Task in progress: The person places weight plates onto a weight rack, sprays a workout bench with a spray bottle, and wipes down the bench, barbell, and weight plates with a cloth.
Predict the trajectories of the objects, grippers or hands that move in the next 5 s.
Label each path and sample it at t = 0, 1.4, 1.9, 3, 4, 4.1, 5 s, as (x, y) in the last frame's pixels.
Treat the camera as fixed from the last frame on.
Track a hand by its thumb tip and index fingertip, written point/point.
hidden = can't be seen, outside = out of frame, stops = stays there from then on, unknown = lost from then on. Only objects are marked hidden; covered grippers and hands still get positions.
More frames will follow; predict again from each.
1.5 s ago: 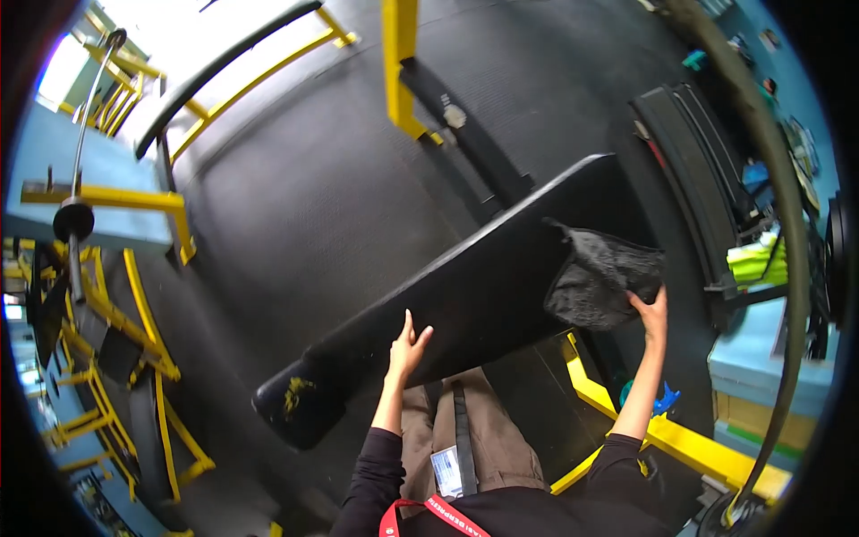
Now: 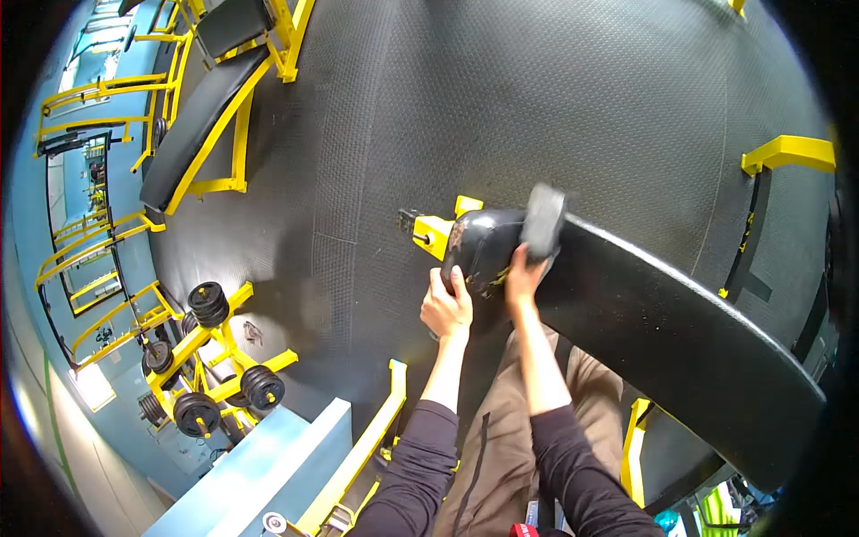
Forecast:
grey and blue cloth: (542, 226) (462, 299) (498, 323) (554, 249) (629, 299) (648, 277) (721, 383)
left hand: (454, 266)/(443, 273) (373, 304)/(368, 292) (509, 232)/(485, 207) (496, 215)/(482, 205) (502, 218)/(492, 207) (502, 219)/(494, 208) (655, 382)/(649, 358)
right hand: (516, 245)/(540, 239) (453, 344)/(435, 320) (521, 308)/(497, 299) (548, 243)/(567, 223) (632, 297)/(635, 287) (651, 277)/(655, 267) (723, 381)/(730, 373)

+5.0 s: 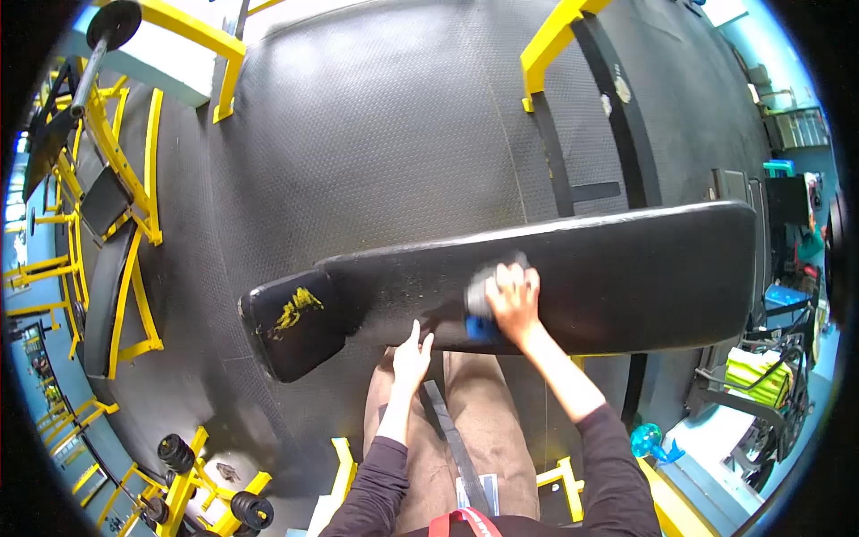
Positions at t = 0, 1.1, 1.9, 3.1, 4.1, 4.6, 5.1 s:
grey and blue cloth: (486, 301) (721, 433) hidden hidden hidden hidden hidden
left hand: (432, 337)/(415, 322) (705, 463)/(741, 438) unknown
right hand: (490, 297)/(490, 287) (722, 429)/(721, 401) unknown

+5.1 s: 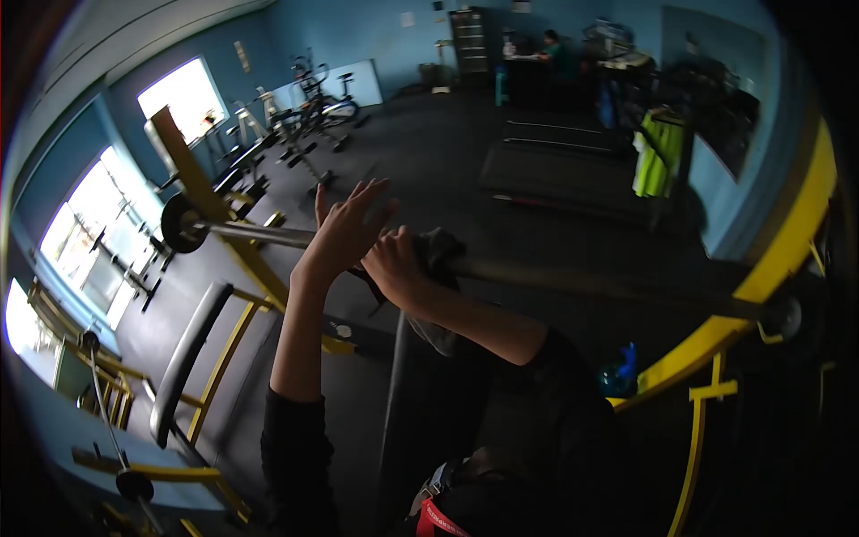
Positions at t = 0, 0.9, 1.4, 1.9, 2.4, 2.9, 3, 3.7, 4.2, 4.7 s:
grey and blue cloth: (432, 275) (731, 340) (758, 355) hidden hidden (810, 313) (799, 310) (794, 292) (791, 356) (809, 307)
left hand: (393, 214)/(383, 183) (625, 323)/(618, 285) (636, 319)/(627, 295) (733, 378)/(732, 356) unknown
right hand: (381, 252)/(381, 243) (722, 315)/(737, 303) (742, 351)/(753, 326) unknown

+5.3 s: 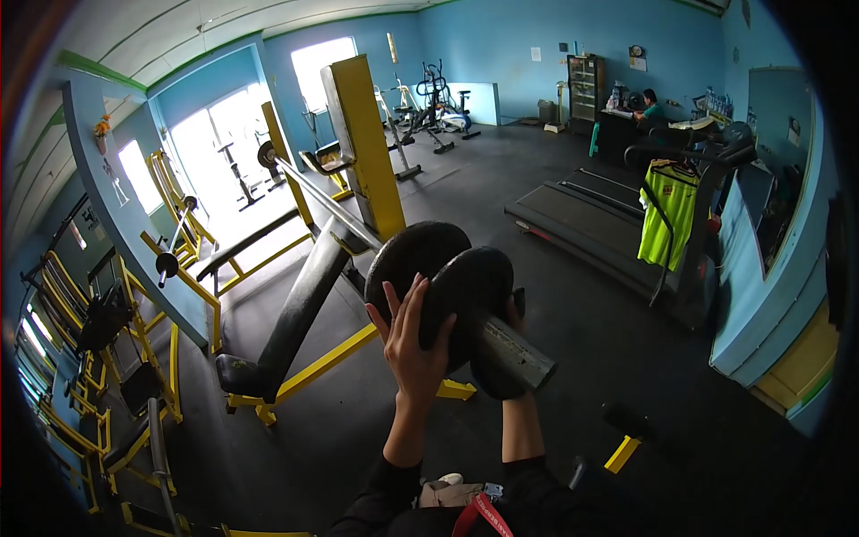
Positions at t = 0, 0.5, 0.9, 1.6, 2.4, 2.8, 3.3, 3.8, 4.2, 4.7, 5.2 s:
grey and blue cloth: (505, 362) (527, 395) (575, 431) (404, 470) (245, 374) (189, 328) (151, 340) (127, 374) (116, 400) (105, 444) (92, 478)
black weight plate: (466, 307) (498, 330) (558, 391) (358, 451) (228, 389) (183, 352) (148, 360) (130, 389) (120, 412) (110, 456) (97, 494)
left hand: (448, 316)/(424, 280) (485, 352)/(452, 340) (536, 418)/(506, 403) (303, 469)/(292, 447) (204, 389)/(209, 395) (167, 355)/(171, 363) (135, 362)/(140, 370) (121, 390)/(126, 396) (112, 413)/(117, 416) (105, 462)/(110, 466) unknown
right hand: (507, 302)/(491, 294) (559, 323)/(538, 310) (611, 379)/(589, 358) (425, 449)/(405, 417) (231, 365)/(242, 370) (181, 333)/(187, 334) (145, 344)/(150, 345) (123, 382)/(127, 382) (114, 407)/(119, 405) (103, 451)/(108, 448) (91, 485)/(95, 483)

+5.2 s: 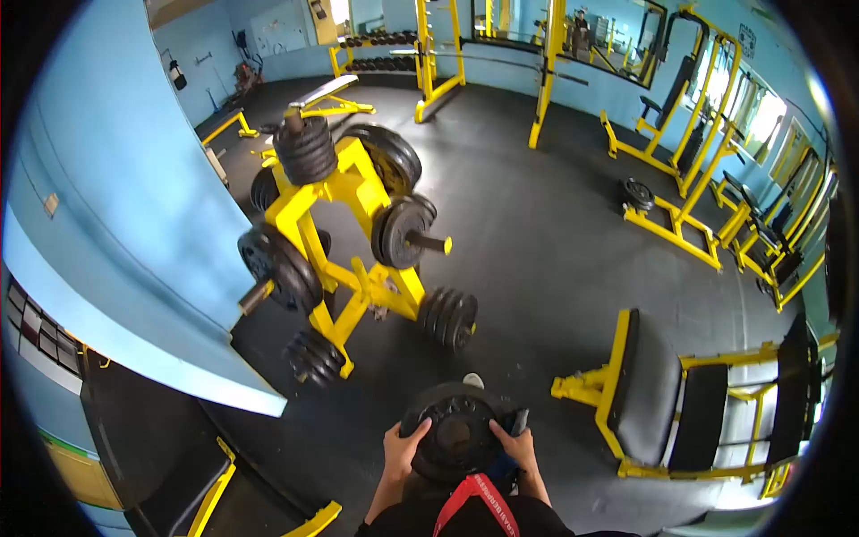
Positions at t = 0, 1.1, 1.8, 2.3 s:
grey and blue cloth: (509, 443) (477, 250) (454, 257) (442, 224)
black weight plate: (455, 432) (449, 232) (433, 237) (416, 230)
left hand: (426, 422)/(422, 422) (438, 221)/(423, 227) (433, 227)/(418, 227) (416, 234)/(378, 225)
right hand: (491, 424)/(503, 433) (468, 226)/(470, 236) (448, 232)/(448, 243) (435, 220)/(431, 223)

